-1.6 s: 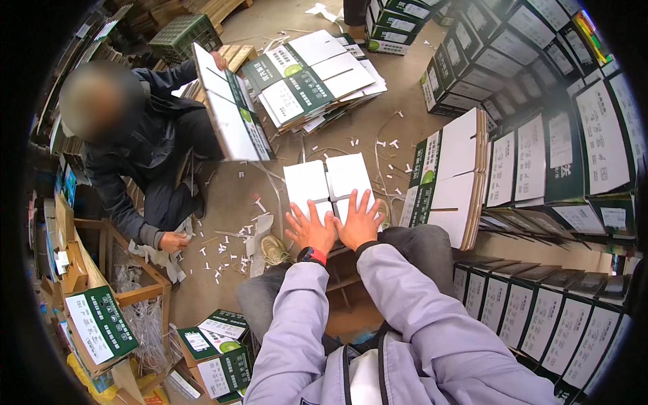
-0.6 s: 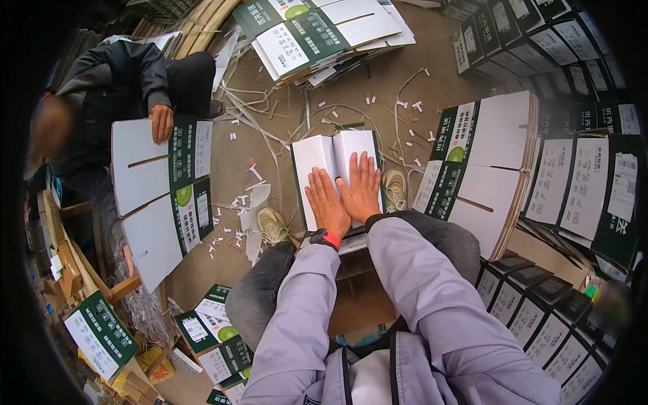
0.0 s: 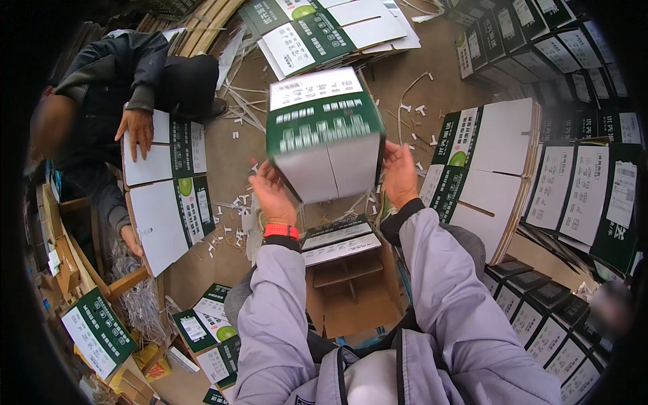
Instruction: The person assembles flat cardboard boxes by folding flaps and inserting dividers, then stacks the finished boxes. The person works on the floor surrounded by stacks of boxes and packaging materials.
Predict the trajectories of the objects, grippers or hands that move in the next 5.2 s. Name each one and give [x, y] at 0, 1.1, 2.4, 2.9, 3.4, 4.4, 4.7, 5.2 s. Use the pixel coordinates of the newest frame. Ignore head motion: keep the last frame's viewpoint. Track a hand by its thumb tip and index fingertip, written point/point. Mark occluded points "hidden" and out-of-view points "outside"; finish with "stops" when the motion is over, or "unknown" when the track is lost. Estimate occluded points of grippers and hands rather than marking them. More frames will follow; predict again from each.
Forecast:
green and white cardboard box: [326, 137] [332, 172] [393, 306] [372, 276] [319, 287] [347, 384] outside hidden
stack of nested green and white boxes: [349, 278] [349, 278] [312, 240] [294, 245] [277, 271] [354, 336] [392, 361] [424, 390]
left hand: [249, 177]/[269, 160] [307, 205]/[297, 201] [309, 227]/[299, 220] [310, 233]/[301, 222] [294, 240]/[299, 228] [317, 280]/[309, 261] [308, 249]/[304, 229] [281, 212]/[273, 190]
right hand: [406, 144]/[382, 139] [350, 181]/[351, 182] [409, 256]/[404, 244] [400, 238]/[399, 235] [374, 222]/[375, 218] [404, 240]/[404, 237] [417, 217]/[418, 202] [471, 214]/[479, 198]

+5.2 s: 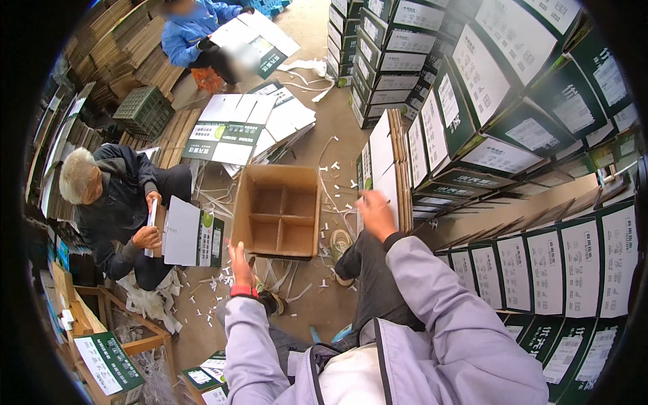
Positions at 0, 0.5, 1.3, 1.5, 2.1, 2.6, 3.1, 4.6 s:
green and white cardboard box: [278, 213] [273, 204] [348, 153] stops
stack of nested green and white boxes: [302, 254] [297, 243] [339, 197] stops
green and white cardboard box: [378, 170] [378, 170] [369, 179] [382, 176] [376, 181] [389, 184] [420, 169] [272, 285]
left hand: [240, 244]/[235, 236] [255, 242]/[265, 236] [239, 255]/[236, 252] [243, 287]/[249, 280] [246, 296]/[251, 288] [245, 297]/[249, 289] [259, 283]/[262, 277] [230, 317]/[242, 305]
right hand: [359, 203]/[363, 193] [388, 206]/[392, 199] [379, 203]/[385, 196] [390, 204]/[397, 196] [389, 212]/[395, 204] [390, 208]/[395, 202] [425, 199]/[427, 203] [317, 252]/[311, 250]

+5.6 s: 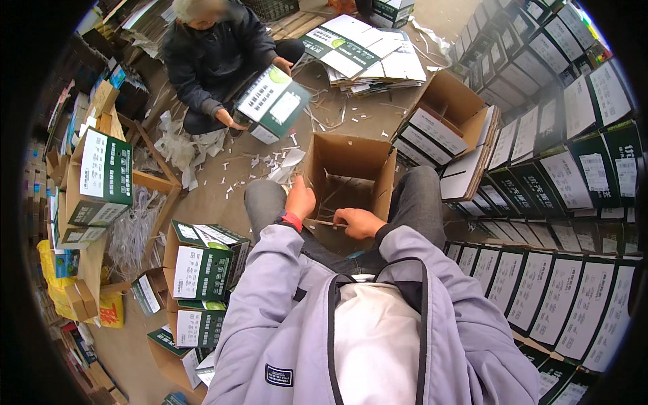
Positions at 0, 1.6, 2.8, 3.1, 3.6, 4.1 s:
green and white cardboard box: [349, 182] [347, 170] [327, 164] [323, 178] [326, 180] [324, 156]
left hand: [307, 188]/[301, 180] [310, 189]/[307, 189] [330, 179]/[301, 168] [319, 184]/[287, 172] [331, 191]/[325, 192] [294, 181]/[286, 180]
right hand: [347, 231]/[337, 221] [329, 151]/[341, 132] [339, 192]/[356, 164] [342, 175]/[364, 163] [344, 183]/[350, 179] [357, 176]/[369, 150]

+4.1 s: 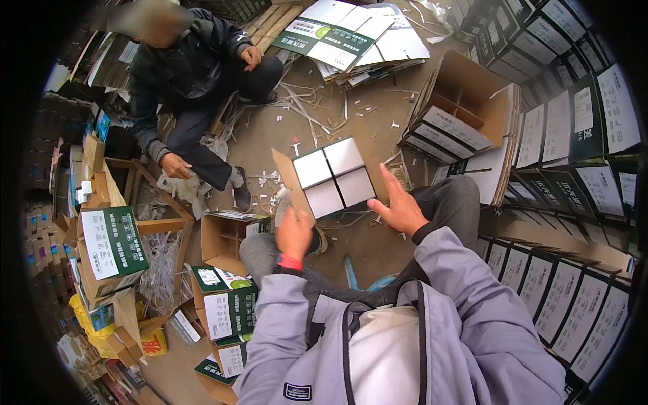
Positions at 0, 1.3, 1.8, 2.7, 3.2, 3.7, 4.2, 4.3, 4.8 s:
green and white cardboard box: [332, 178] [324, 179] [327, 178] [331, 179] [349, 198] [356, 204] [349, 187] [353, 178] [525, 75]
left hand: [304, 214]/[296, 212] [316, 197]/[293, 177] [323, 194]/[305, 173] [305, 176]/[293, 173] [301, 204]/[313, 211] [328, 218]/[320, 214] [312, 191]/[309, 200] [297, 166]/[296, 164] [327, 155]/[329, 152]
right hand: [372, 204]/[381, 171] [341, 172]/[356, 149] [337, 175]/[347, 151] [356, 154]/[362, 152] [388, 190]/[384, 203] [362, 199]/[360, 195] [356, 185]/[357, 188] [354, 170]/[354, 170] [526, 80]/[525, 76]

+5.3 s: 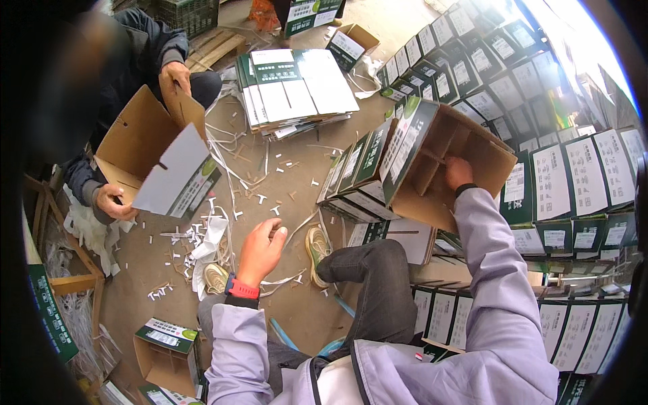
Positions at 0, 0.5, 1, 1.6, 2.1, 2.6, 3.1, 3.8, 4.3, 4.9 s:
green and white cardboard box: [446, 165] [440, 160] [429, 178] [419, 164] stops
green and white cardboard box: [397, 235] [397, 235] [397, 235] [397, 235] [397, 235] [400, 237] [492, 229] [365, 302] [267, 253] [276, 264]
left hand: [283, 231]/[278, 222] [287, 230]/[283, 221] [291, 230]/[286, 222] [277, 242]/[270, 233] [284, 244]/[278, 234] [273, 248]/[266, 237] [291, 245]/[286, 233] [175, 238]/[164, 201] [171, 239]/[185, 219] [252, 284]/[243, 278]
right hand: [449, 166]/[448, 165] [436, 168]/[436, 165] [424, 195]/[424, 192] [417, 171]/[423, 164] [413, 251]/[421, 246] [407, 238]/[421, 236] [479, 281]/[481, 280] [523, 359]/[531, 352] [346, 311]/[331, 312] [314, 304]/[307, 300]

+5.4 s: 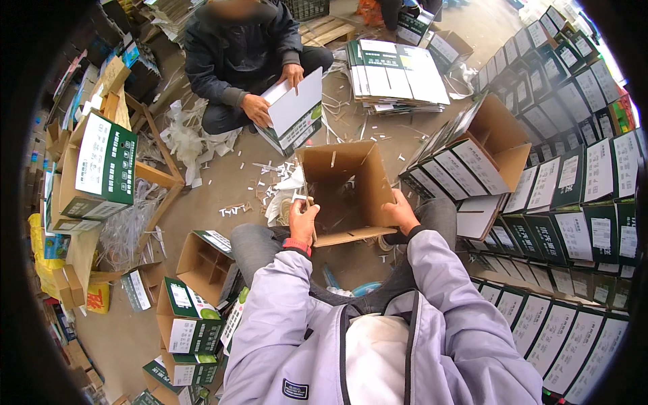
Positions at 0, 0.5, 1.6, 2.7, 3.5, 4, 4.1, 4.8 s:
green and white cardboard box: [346, 192] [349, 194] [338, 196] [339, 201] [339, 203] [348, 194] [359, 188] [365, 170]
left hand: [316, 206]/[312, 200] [313, 207]/[310, 200] [297, 202]/[289, 208] [341, 191]/[331, 158] [349, 220]/[339, 199] [321, 221]/[313, 208] [323, 209]/[317, 196] [332, 196]/[342, 174]
right hand: [382, 207]/[382, 192] [391, 190]/[398, 177] [352, 242]/[357, 241] [343, 234]/[348, 205] [361, 215]/[364, 196] [393, 213]/[399, 192] [399, 210]/[407, 190] [393, 202]/[386, 179]

